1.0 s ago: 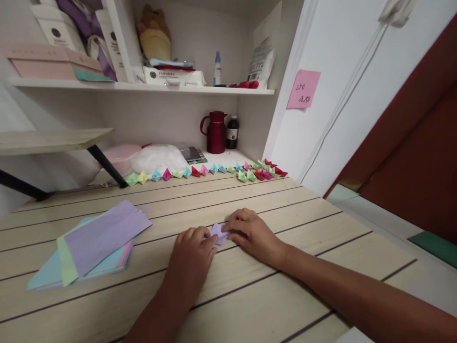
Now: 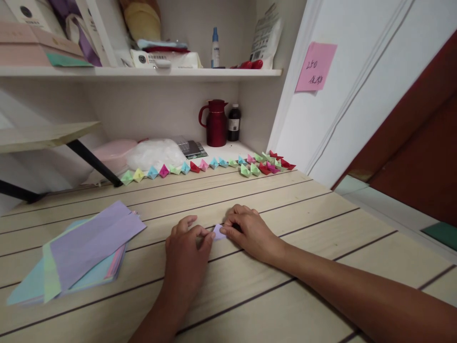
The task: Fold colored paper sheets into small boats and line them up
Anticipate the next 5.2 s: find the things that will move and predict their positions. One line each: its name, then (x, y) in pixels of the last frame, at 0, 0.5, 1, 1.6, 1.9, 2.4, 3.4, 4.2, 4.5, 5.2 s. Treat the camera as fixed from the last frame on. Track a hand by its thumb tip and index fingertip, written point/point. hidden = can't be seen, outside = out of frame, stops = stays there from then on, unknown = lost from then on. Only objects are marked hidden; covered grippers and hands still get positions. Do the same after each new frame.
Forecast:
small folded purple paper boat: (218, 232) (218, 232) (217, 233) (217, 231) (217, 232) (216, 233) (205, 229) (214, 207) (215, 208) (211, 211)
left hand: (208, 234)/(208, 241) (209, 235)/(205, 243) (204, 238)/(209, 228) (191, 260)/(220, 239) (190, 262)/(219, 238) (190, 261)/(214, 239) (196, 237)/(208, 229) (207, 204)/(206, 204) (216, 211)/(213, 210) (214, 211)/(218, 211)
right hand: (222, 228)/(227, 233) (224, 232)/(227, 226) (228, 232)/(213, 231) (231, 243)/(216, 232) (239, 251)/(224, 237) (227, 247)/(222, 233) (210, 223)/(209, 223) (219, 214)/(222, 216) (217, 216)/(221, 220) (216, 216)/(212, 215)

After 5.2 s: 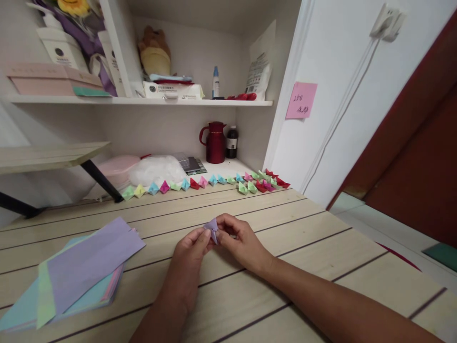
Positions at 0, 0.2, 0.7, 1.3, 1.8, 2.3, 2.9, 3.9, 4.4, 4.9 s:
left hand: (215, 230)/(219, 230) (216, 230)/(221, 229) (215, 229)/(218, 231) (207, 228)/(209, 223) (210, 231)/(211, 224) (213, 233)/(215, 221) (208, 240)/(213, 223) (201, 233)/(208, 218) (215, 234)/(220, 216) (213, 235)/(219, 212)
right hand: (217, 235)/(213, 234) (217, 233)/(216, 236) (217, 232)/(212, 238) (216, 234)/(213, 243) (216, 234)/(213, 242) (218, 233)/(217, 233) (218, 237)/(215, 232) (223, 217)/(216, 230) (219, 231)/(220, 232) (215, 241)/(221, 235)

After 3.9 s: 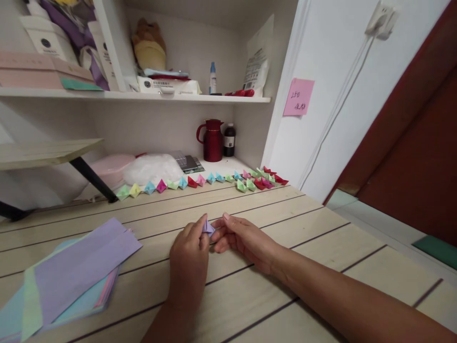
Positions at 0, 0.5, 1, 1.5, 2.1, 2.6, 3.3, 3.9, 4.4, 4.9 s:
small folded purple paper boat: (208, 228) (217, 228) (218, 233) (218, 232) (222, 238) (219, 234) (220, 236) (218, 232) (215, 235) (216, 237)
left hand: (200, 233)/(207, 216) (214, 233)/(219, 214) (212, 234)/(219, 210) (214, 239)/(219, 217) (224, 237)/(222, 235) (219, 234)/(217, 239) (218, 232)/(224, 237) (219, 234)/(217, 233) (213, 238)/(214, 237) (209, 236)/(213, 231)
right hand: (223, 215)/(216, 228) (220, 229)/(220, 231) (216, 240)/(221, 234) (218, 229)/(222, 235) (221, 232)/(225, 238) (218, 237)/(223, 238) (218, 224)/(225, 242) (214, 240)/(221, 243) (222, 237)/(219, 227) (220, 237)/(219, 238)

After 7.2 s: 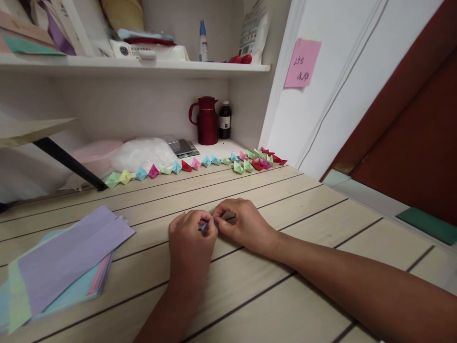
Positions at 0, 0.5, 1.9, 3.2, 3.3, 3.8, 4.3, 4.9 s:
left hand: (208, 222)/(213, 224) (196, 219)/(200, 217) (206, 220)/(210, 213) (212, 223)/(214, 221) (212, 223)/(214, 222) (211, 224)/(214, 224) (210, 224)/(215, 229) (206, 224)/(211, 225)

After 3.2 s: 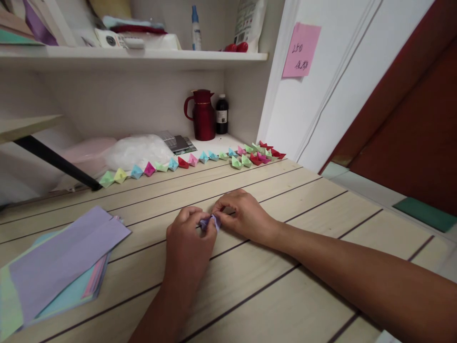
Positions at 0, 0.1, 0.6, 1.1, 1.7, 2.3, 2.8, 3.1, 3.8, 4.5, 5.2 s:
left hand: (209, 220)/(211, 218) (210, 221)/(212, 219) (209, 222)/(212, 222) (208, 222)/(213, 226) (204, 222)/(209, 223) (204, 230)/(210, 223) (205, 236)/(206, 228) (205, 236)/(205, 228) (209, 230)/(210, 225) (206, 214)/(204, 218) (209, 215)/(200, 210)
right hand: (219, 214)/(216, 220) (219, 214)/(216, 219) (219, 216)/(216, 221) (218, 217)/(214, 222) (218, 220)/(215, 222) (216, 225)/(211, 220) (214, 227)/(207, 225) (217, 224)/(212, 225) (214, 220)/(212, 222) (215, 212)/(216, 220) (217, 216)/(213, 203)

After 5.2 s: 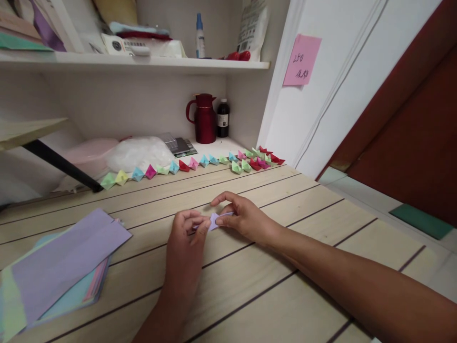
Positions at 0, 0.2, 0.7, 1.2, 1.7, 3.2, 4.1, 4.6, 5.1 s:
small folded purple paper boat: (213, 222) (212, 223) (211, 215) (214, 217) (208, 211) (212, 228) (218, 224) stops
left hand: (210, 221)/(201, 216) (214, 227)/(206, 212) (210, 222)/(208, 224) (216, 222)/(214, 223) (214, 220)/(217, 217) (207, 236)/(207, 233) (210, 234)/(214, 242) (212, 232)/(215, 240) (210, 234)/(217, 239)
right hand: (217, 223)/(213, 209) (217, 223)/(210, 210) (219, 200)/(213, 207) (215, 205)/(218, 220) (204, 238)/(214, 237) (227, 227)/(219, 218) (226, 213)/(222, 217) (228, 221)/(222, 219) (226, 224)/(221, 224)

